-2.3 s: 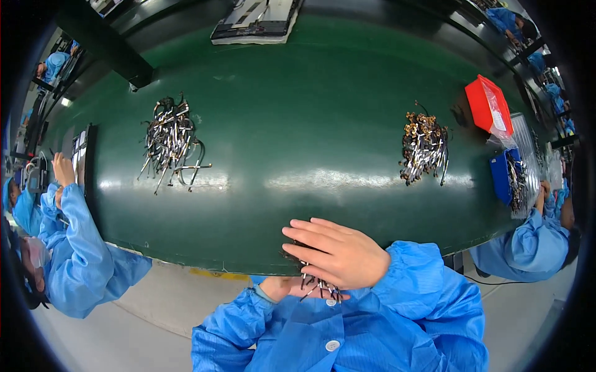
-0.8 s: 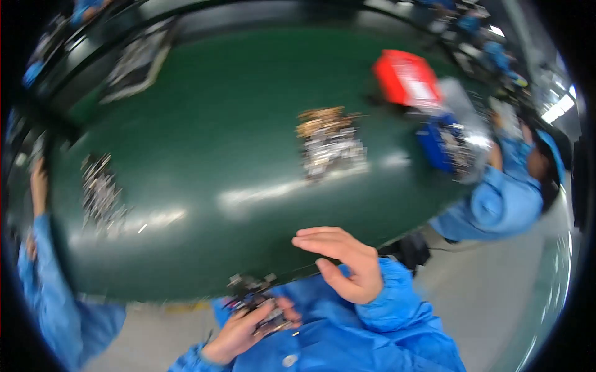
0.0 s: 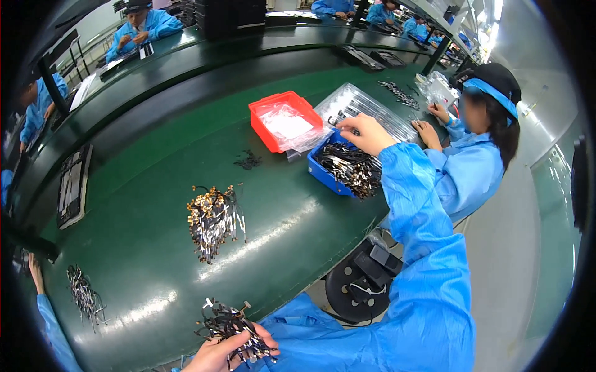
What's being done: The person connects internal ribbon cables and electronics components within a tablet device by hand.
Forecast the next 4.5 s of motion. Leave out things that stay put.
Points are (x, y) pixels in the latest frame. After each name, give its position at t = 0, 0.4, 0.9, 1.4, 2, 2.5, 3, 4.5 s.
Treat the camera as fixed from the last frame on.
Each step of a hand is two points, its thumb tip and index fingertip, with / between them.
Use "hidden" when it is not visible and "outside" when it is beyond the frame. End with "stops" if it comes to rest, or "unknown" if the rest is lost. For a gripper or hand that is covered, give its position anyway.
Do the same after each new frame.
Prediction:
bunch of black and silver ribbon cables: (237, 333) (266, 290) (339, 236) (331, 223) (310, 242) hidden hidden hidden
blue bin of ribbon cables: (345, 167) (333, 207) (307, 209) (307, 209) (307, 209) (307, 209) (316, 211) (309, 206)
left hand: (243, 329)/(261, 329) (278, 282)/(298, 286) (346, 214)/(364, 224) (327, 206)/(345, 211) (258, 267)/(274, 266) (288, 174)/(290, 172) (315, 183)/(317, 174) (326, 270)/(334, 221)
right hand: (343, 136)/(339, 128) (344, 168)/(344, 160) (355, 197)/(334, 193) (344, 212)/(323, 205) (326, 233)/(302, 221) (355, 209)/(336, 196) (359, 209)/(343, 194) (347, 190)/(343, 185)

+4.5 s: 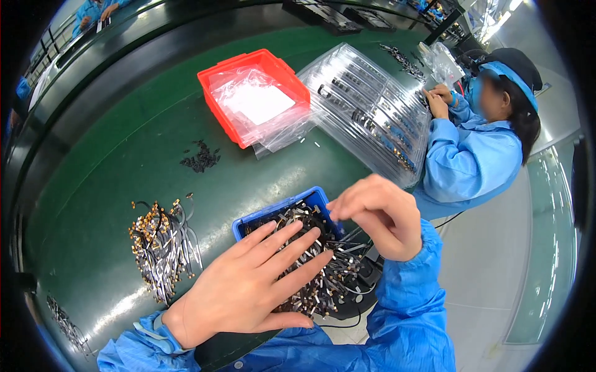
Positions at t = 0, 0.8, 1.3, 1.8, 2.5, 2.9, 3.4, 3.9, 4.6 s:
blue bin of ribbon cables: (289, 242) (289, 242) (289, 242) (295, 254) (289, 254) (289, 254) (289, 254) (289, 254) (307, 248)
left hand: (315, 323)/(326, 254) (254, 301)/(250, 273) (244, 259)/(244, 237) (262, 283)/(253, 251) (320, 310)/(309, 266) (215, 278)/(211, 273) (228, 281)/(229, 276) (236, 270)/(236, 267) (294, 304)/(228, 197)
right hand: (348, 213)/(343, 208) (299, 227)/(297, 218) (305, 271)/(289, 252) (320, 197)/(317, 178) (319, 241)/(315, 236) (350, 211)/(349, 198) (284, 293)/(268, 245) (367, 223)/(359, 195) (334, 271)/(338, 235)

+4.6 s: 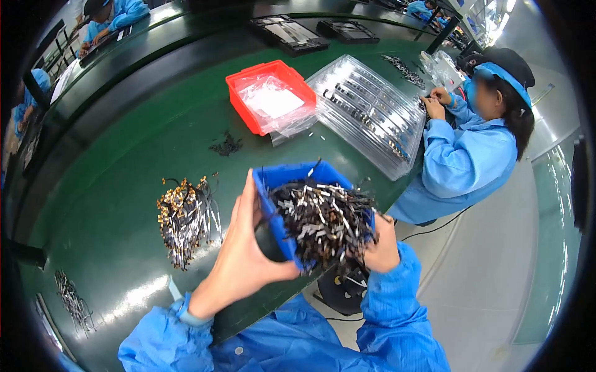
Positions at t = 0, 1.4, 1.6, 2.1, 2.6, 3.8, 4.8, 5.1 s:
blue bin of ribbon cables: (312, 214) (291, 264) (283, 265) (283, 247) (313, 175) (330, 156) stops
red bin with plastic bags: (271, 98) (271, 98) (271, 98) (271, 98) (271, 98) (217, 80) (340, 272) (340, 277)
left hand: (300, 269)/(250, 172) (280, 309)/(229, 241) (277, 311)/(225, 244) (275, 295)/(226, 221) (303, 225)/(253, 148) (169, 77)/(161, 90) (310, 265)/(307, 257) (308, 277)/(305, 270)
right hand: (337, 247)/(340, 213) (303, 151)/(299, 136) (287, 157)/(280, 140) (303, 157)/(294, 141) (340, 233)/(333, 212) (356, 221)/(345, 210) (360, 264)/(351, 259) (359, 261)/(363, 257)

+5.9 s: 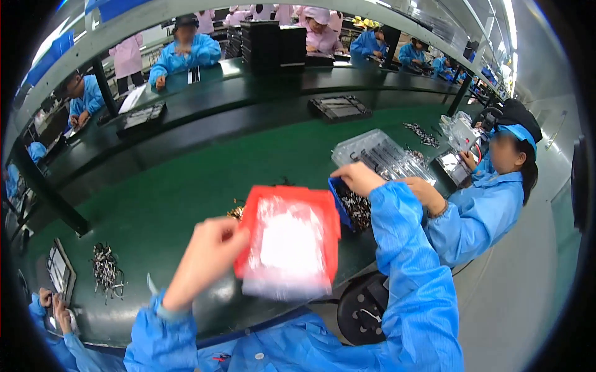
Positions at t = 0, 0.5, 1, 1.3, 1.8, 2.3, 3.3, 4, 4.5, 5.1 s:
blue bin of ribbon cables: (352, 203) (341, 228) (337, 205) stops
red bin with plastic bags: (289, 242) (314, 148) stops
single black and silver ribbon cable: hidden hidden hidden hidden (107, 285) (107, 285) (99, 284) (109, 289) (128, 297) (166, 274)
left hand: (245, 232)/(235, 245) (294, 152)/(289, 163) (259, 163)/(255, 172) (211, 252)/(212, 245) (189, 279)/(186, 270) (121, 292)/(117, 289) (112, 280)/(109, 275) (148, 310)/(158, 300) (179, 324)/(178, 309) (193, 317)/(200, 302)
right hand: (343, 178)/(332, 176) (331, 202)/(320, 197) (338, 183)/(326, 171) (302, 264)/(293, 254) (242, 250)/(244, 246) (170, 299)/(168, 295) (130, 284)/(124, 280) (139, 277)/(126, 260) (178, 309)/(170, 297) (232, 248)/(232, 241)

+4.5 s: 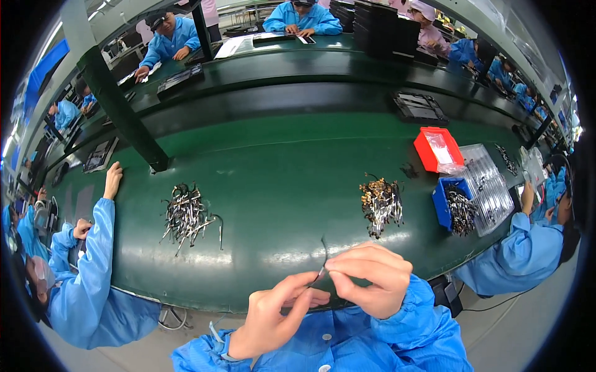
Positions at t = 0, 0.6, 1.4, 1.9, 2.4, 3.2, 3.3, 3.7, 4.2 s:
single black and silver ribbon cable: (323, 263) (329, 236) (332, 220) (328, 225) (321, 233) (293, 285) (289, 283) (285, 260) (280, 256)
open tablet chassis: (419, 107) (419, 107) (419, 107) (389, 118) (366, 106) (318, 252) stops
left hand: (313, 294)/(319, 277) (325, 286)/(342, 270) (307, 252)/(315, 251) (301, 251)/(304, 252) (303, 277)/(309, 272) (303, 318)/(309, 306) (306, 315)/(313, 303) (294, 307)/(289, 291) (296, 293)/(293, 278)
right hand: (330, 276)/(331, 263) (406, 219)/(408, 212) (442, 118)/(445, 119) (410, 119)/(424, 123) (410, 73)/(406, 76) (332, 278)/(308, 272) (328, 288)/(304, 282) (308, 265)/(305, 259) (306, 267)/(302, 260)

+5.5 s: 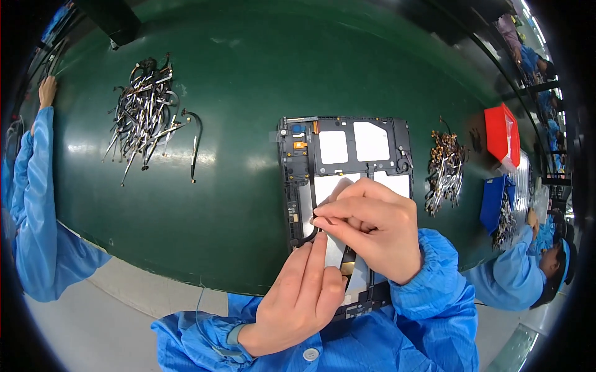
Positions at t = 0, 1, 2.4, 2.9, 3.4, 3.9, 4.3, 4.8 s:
single black and silver ribbon cable: (314, 228) (313, 212) (335, 167) (330, 200) hidden hidden hidden hidden
open tablet chassis: (346, 212) (346, 212) (382, 192) (385, 211) outside outside outside outside
left hand: (331, 274)/(325, 265) (328, 271)/(318, 270) (273, 251)/(251, 193) (290, 239)/(291, 181) (293, 303)/(282, 252) (301, 366)/(299, 291) (434, 295)/(447, 264) (402, 224)/(421, 181)
right hand: (323, 222)/(321, 207) (324, 188)/(321, 164) (430, 277)/(459, 221) (431, 291)/(470, 247) outside outside unknown

